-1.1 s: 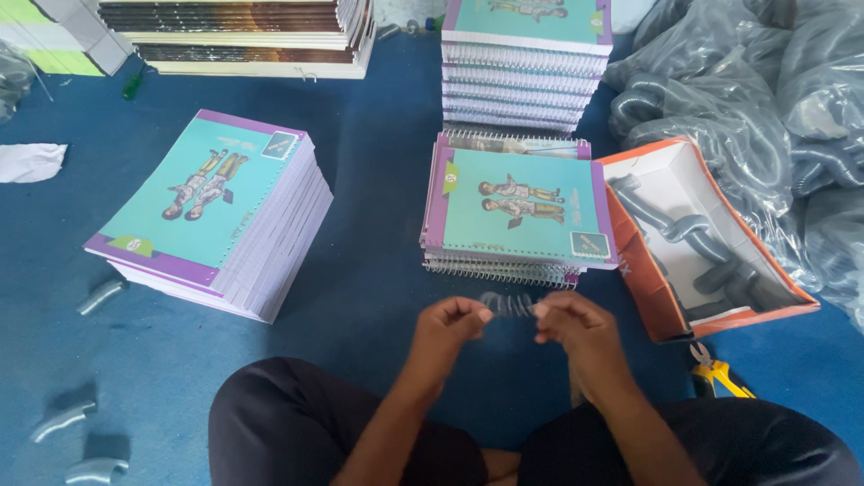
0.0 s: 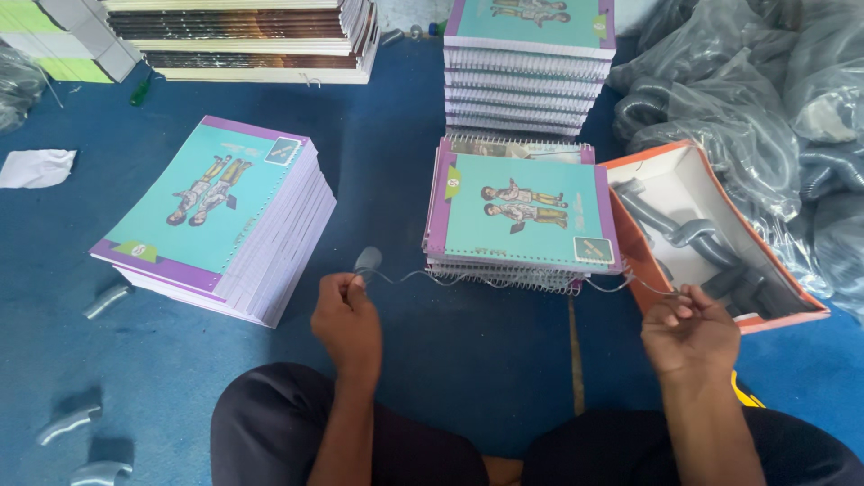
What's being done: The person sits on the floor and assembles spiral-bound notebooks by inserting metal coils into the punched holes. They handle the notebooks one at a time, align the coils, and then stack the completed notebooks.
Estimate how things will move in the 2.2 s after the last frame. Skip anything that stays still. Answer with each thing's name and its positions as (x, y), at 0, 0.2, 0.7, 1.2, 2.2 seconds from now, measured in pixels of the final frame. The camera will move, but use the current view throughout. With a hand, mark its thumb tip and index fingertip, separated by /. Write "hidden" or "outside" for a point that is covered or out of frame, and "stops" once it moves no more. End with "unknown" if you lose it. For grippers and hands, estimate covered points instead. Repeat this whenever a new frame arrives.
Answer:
clear spiral binding coil: (502, 282) (498, 286) (493, 315) (497, 284) (486, 308)
left hand: (356, 280)/(354, 280) (401, 283)/(399, 285) (472, 315)/(468, 319) (409, 285)/(407, 288) (450, 308)/(443, 313)
right hand: (695, 288)/(693, 292) (617, 287)/(614, 293) (523, 321)/(522, 325) (619, 285)/(615, 292) (538, 312)/(536, 312)

